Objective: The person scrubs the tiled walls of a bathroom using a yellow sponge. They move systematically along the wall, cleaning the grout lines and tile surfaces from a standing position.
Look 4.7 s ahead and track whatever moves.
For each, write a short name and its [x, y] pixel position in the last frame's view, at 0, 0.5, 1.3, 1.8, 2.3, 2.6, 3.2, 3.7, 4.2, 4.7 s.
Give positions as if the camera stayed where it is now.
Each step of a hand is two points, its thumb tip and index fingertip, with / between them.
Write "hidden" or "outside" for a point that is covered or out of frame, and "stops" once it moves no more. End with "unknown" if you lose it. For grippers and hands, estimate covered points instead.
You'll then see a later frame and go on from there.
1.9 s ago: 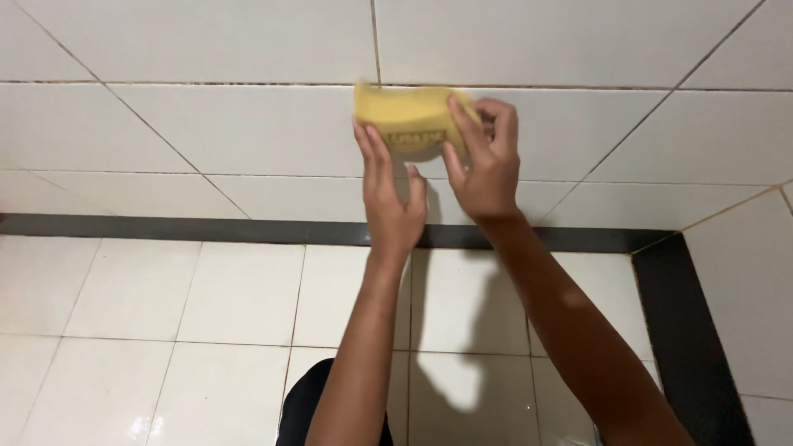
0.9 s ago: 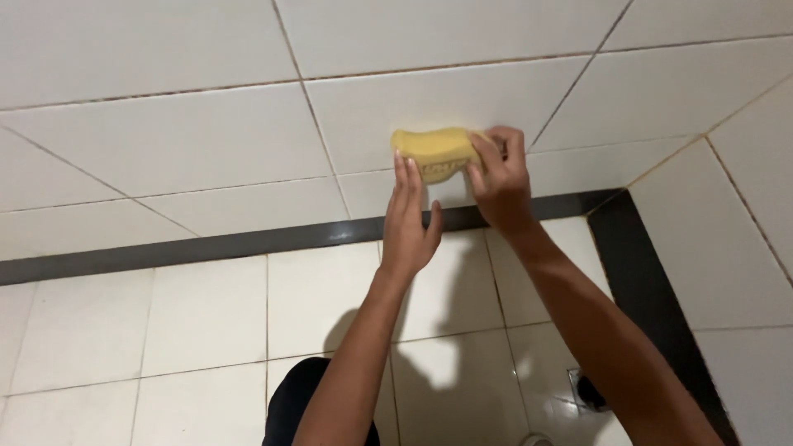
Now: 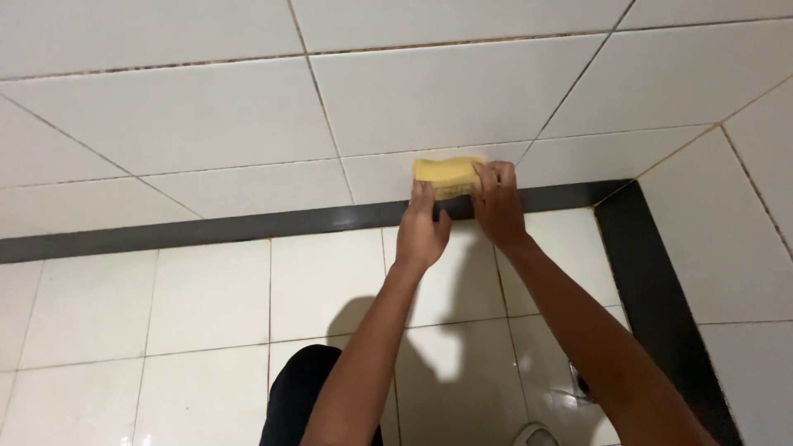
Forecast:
yellow sponge: [451, 176] [416, 171] [410, 192] [379, 177] [424, 174] [461, 127] [486, 177] [540, 136] [521, 186] [548, 174]
left hand: [443, 213]/[425, 182] [399, 209]/[376, 165] [408, 214]/[374, 190] [376, 202]/[341, 171] [427, 204]/[391, 165] [459, 173]/[423, 125] [482, 208]/[461, 177] [526, 189]/[508, 137] [512, 221]/[499, 189] [540, 215]/[525, 171]
right hand: [476, 189]/[477, 163] [431, 189]/[428, 163] [430, 201]/[425, 184] [398, 190]/[392, 170] [445, 184]/[444, 169] [492, 139]/[497, 120] [511, 179]/[510, 170] [564, 146]/[572, 132] [544, 190]/[541, 179] [575, 176]/[573, 171]

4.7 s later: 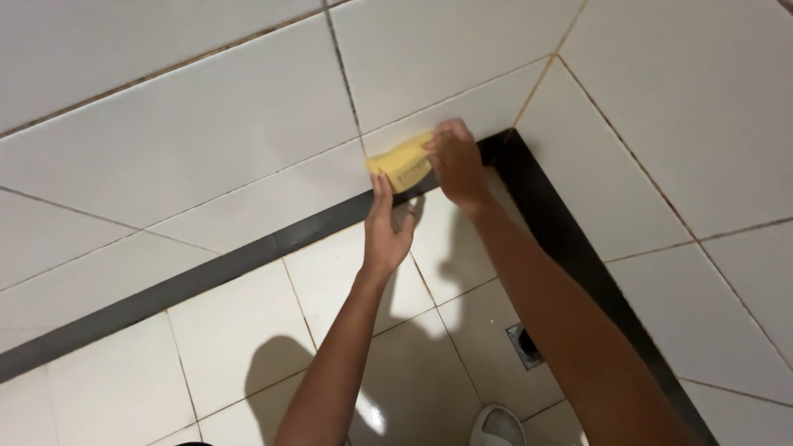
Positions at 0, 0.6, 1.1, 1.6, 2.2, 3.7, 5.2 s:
yellow sponge: [405, 161] [442, 101] [444, 115] [411, 26] [369, 148] [179, 202] outside
left hand: [410, 209]/[377, 168] [441, 167]/[408, 117] [443, 175]/[411, 121] [406, 118]/[353, 37] [370, 207]/[331, 155] [207, 251]/[119, 218] outside
right hand: [436, 153]/[432, 149] [469, 109]/[465, 86] [475, 110]/[473, 96] [458, 25]/outside [402, 145]/[393, 125] [235, 204]/[193, 180] [19, 218]/outside

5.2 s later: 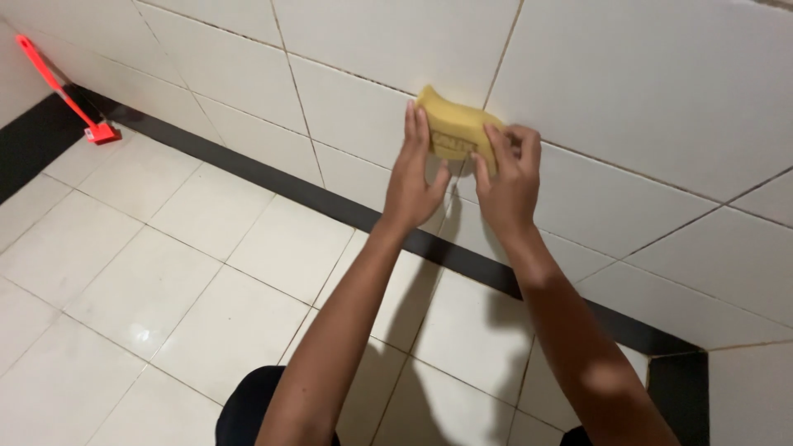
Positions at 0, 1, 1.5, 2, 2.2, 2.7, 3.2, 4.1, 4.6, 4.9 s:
yellow sponge: [458, 129] [481, 96] [579, 17] [585, 173] [757, 116] outside outside outside outside outside
left hand: [444, 163]/[415, 104] [461, 149]/[435, 75] [529, 80]/outside [548, 219]/[543, 156] [676, 189]/[718, 88] [789, 231]/outside [768, 300]/outside outside outside [720, 183]/[771, 101]
right hand: [477, 159]/[485, 125] [506, 131]/[517, 90] [604, 66]/[630, 5] [606, 203]/[616, 169] [769, 166]/outside outside outside outside outside outside

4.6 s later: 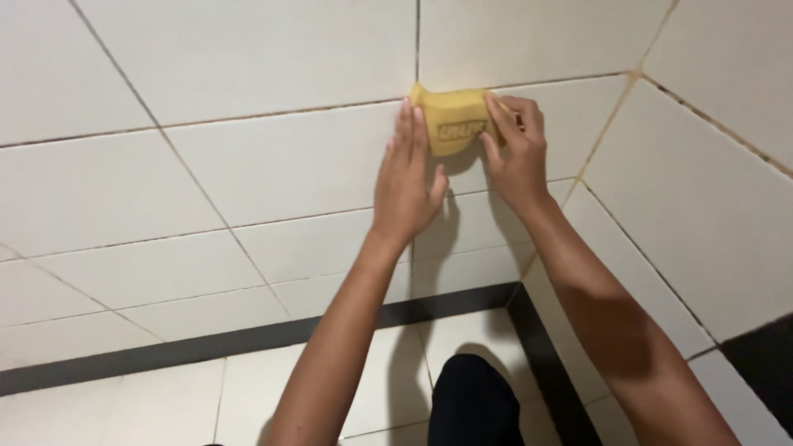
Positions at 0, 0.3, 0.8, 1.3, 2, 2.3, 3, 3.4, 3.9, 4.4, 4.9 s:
yellow sponge: [458, 119] [395, 152] [343, 205] outside hidden hidden outside outside outside outside outside
left hand: [440, 170]/[414, 106] [378, 198]/[354, 147] [336, 246]/[303, 200] [251, 71]/outside unknown
right hand: [481, 138]/[485, 94] [423, 173]/[419, 139] [370, 221]/[362, 190] [307, 34]/outside unknown

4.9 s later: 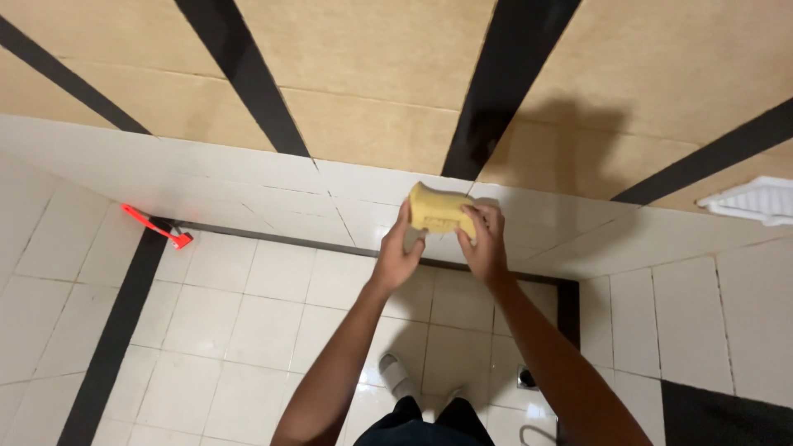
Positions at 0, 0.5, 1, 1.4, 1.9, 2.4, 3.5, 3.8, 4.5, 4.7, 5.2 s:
yellow sponge: [442, 211] [432, 257] [444, 299] [433, 295] [363, 268] [294, 250] [291, 163] [303, 173] [336, 208] [337, 211] [343, 229]
left hand: [420, 238]/[406, 194] [410, 291]/[385, 249] [427, 330]/[395, 292] [419, 327]/[383, 290] [348, 297]/[319, 261] [276, 280]/[251, 243] [293, 188]/[256, 155] [302, 197]/[274, 171] [328, 222]/[318, 206] [331, 227]/[322, 210] [339, 243]/[330, 227]
right hand: [458, 231]/[463, 207] [455, 273]/[458, 248] [468, 316]/[475, 286] [457, 311]/[464, 279] [381, 290]/[386, 255] [316, 272]/[305, 232] [312, 184]/[303, 155] [321, 188]/[313, 171] [343, 216]/[341, 208] [346, 219]/[344, 212] [352, 236]/[346, 230]

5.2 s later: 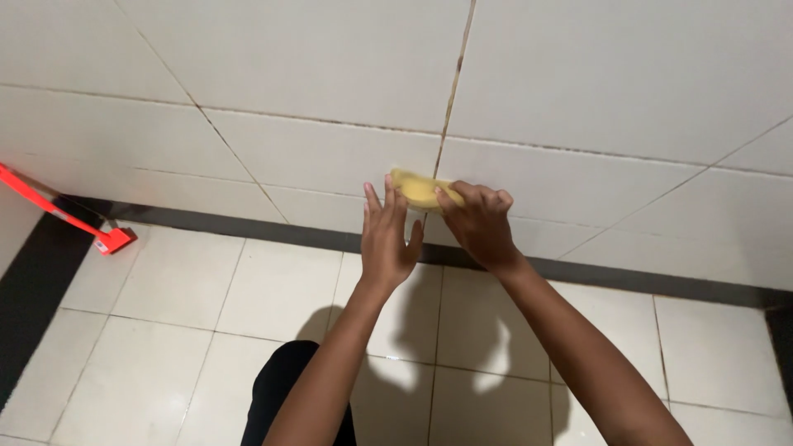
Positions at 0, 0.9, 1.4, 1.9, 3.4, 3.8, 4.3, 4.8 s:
yellow sponge: [428, 192] [440, 158] [446, 231] [481, 164] [553, 119] [462, 223] [516, 148] [480, 219]
left hand: [416, 224]/[399, 188] [414, 209]/[388, 150] [433, 264]/[418, 225] [450, 228]/[425, 168] [411, 211]/[398, 162] [396, 213]/[395, 161] [400, 212]/[398, 164] [409, 211]/[401, 163]
right hand: [445, 209]/[439, 190] [464, 179]/[467, 152] [465, 239]/[460, 224] [504, 183]/[507, 156] [554, 162]/[577, 122] [473, 230]/[453, 217] [524, 169]/[522, 148] [494, 232]/[476, 216]

